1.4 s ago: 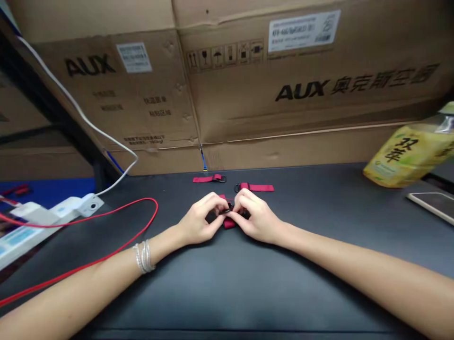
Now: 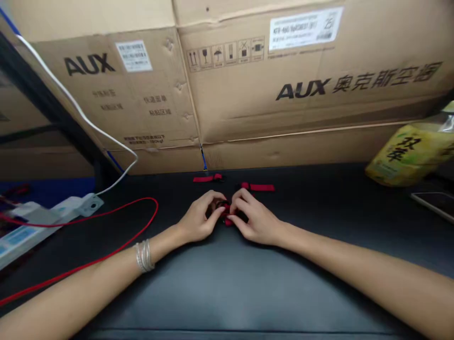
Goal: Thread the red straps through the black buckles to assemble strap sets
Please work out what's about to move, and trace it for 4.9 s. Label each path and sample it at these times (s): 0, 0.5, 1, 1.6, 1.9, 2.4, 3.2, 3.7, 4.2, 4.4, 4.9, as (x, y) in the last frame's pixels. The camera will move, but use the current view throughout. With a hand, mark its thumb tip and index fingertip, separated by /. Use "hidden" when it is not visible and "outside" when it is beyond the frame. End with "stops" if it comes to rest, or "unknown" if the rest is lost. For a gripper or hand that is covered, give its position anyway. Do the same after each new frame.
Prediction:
red webbing strap: (226, 208) (229, 207) (230, 205) (232, 198) (232, 198) (231, 199) (228, 206) (229, 206) (225, 209) stops
right hand: (232, 217)/(232, 217) (235, 211)/(236, 210) (234, 212)/(238, 213) (233, 213)/(237, 214) (235, 213)/(234, 211) (234, 215)/(233, 214) (231, 217)/(226, 208) (233, 211)/(227, 204) (233, 218)/(221, 202) stops

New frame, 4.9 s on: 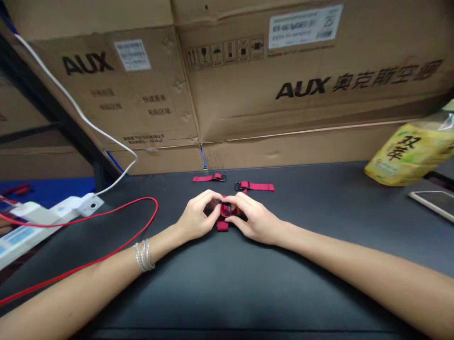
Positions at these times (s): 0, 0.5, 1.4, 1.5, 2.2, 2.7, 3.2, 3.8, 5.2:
left hand: (220, 206)/(224, 202) (220, 210)/(225, 203) (225, 212)/(226, 207) (223, 212)/(226, 207) (221, 207)/(226, 206) (218, 205)/(222, 205) (219, 209)/(221, 209) stops
right hand: (230, 219)/(223, 203) (233, 216)/(226, 206) (235, 214)/(231, 212) (235, 213)/(231, 210) (232, 216)/(224, 209) (229, 223)/(227, 214) (237, 211)/(227, 199) (237, 208)/(231, 190) (231, 213)/(233, 211)

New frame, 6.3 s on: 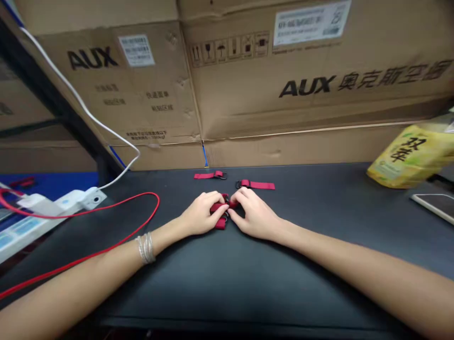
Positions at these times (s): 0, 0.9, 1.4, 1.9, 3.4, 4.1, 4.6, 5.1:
red webbing strap: (223, 206) (222, 207) (223, 206) (224, 206) (233, 205) stops
left hand: (227, 207)/(223, 210) (224, 208)/(223, 211) (224, 209)/(224, 211) (225, 209)/(224, 211) (225, 208)/(228, 203) (226, 206)/(227, 207) (224, 204)/(228, 201) (224, 205)/(227, 201)

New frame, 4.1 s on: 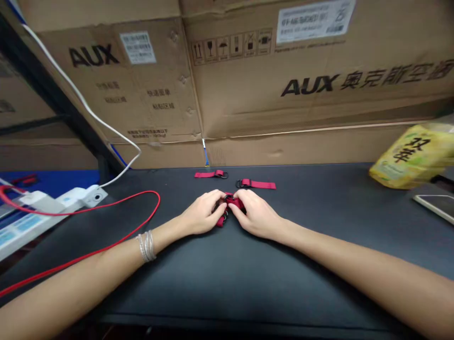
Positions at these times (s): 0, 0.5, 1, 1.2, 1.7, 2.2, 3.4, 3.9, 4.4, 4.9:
red webbing strap: (233, 202) (231, 202) (231, 202) (230, 200) (229, 200) (230, 201) (229, 201) (227, 200) stops
right hand: (233, 205)/(236, 207) (236, 210)/(230, 209) (238, 209)/(229, 207) (239, 206)/(229, 203) (238, 205)/(226, 200) (235, 208)/(227, 198) (231, 209)/(227, 200) (235, 204)/(229, 198) (234, 204)/(229, 199) (238, 200)/(233, 201)

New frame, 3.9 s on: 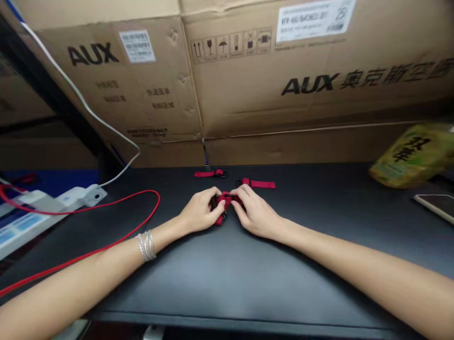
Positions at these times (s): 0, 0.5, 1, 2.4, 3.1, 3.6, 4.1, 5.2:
right hand: (234, 203)/(229, 197) (234, 203)/(229, 198) (238, 199)/(233, 200) (236, 201)/(232, 203) (236, 204)/(231, 204) (234, 204)/(229, 204) stops

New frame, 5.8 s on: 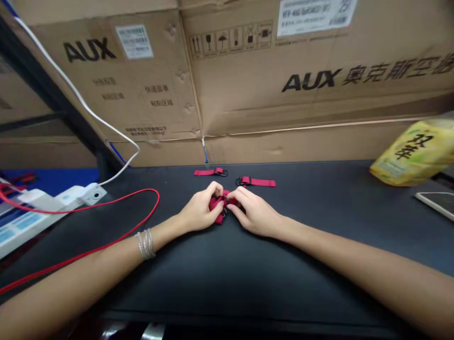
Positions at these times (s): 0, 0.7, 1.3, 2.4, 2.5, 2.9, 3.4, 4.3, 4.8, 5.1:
red webbing strap: (225, 201) (223, 201) (223, 200) (225, 200) (226, 199) (233, 186) (220, 201) (233, 201) (250, 189) (235, 201)
black buckle: hidden hidden hidden hidden hidden (212, 193) (215, 195) (221, 197) (216, 198) (220, 200)
left hand: (222, 203)/(223, 197) (226, 203)/(224, 197) (229, 205)/(223, 198) (223, 202)/(224, 200) (225, 201)/(224, 199) (224, 196)/(225, 190) (216, 206)/(226, 183) (225, 204)/(230, 193) (225, 199)/(227, 197) (230, 207)/(230, 193)
right hand: (231, 207)/(228, 204) (238, 199)/(231, 201) (237, 199)/(231, 200) (236, 199)/(232, 199) (237, 197)/(234, 197) (245, 186)/(244, 186) (233, 213)/(223, 214) (232, 204)/(232, 204) (243, 187)/(245, 188) (233, 206)/(232, 206)

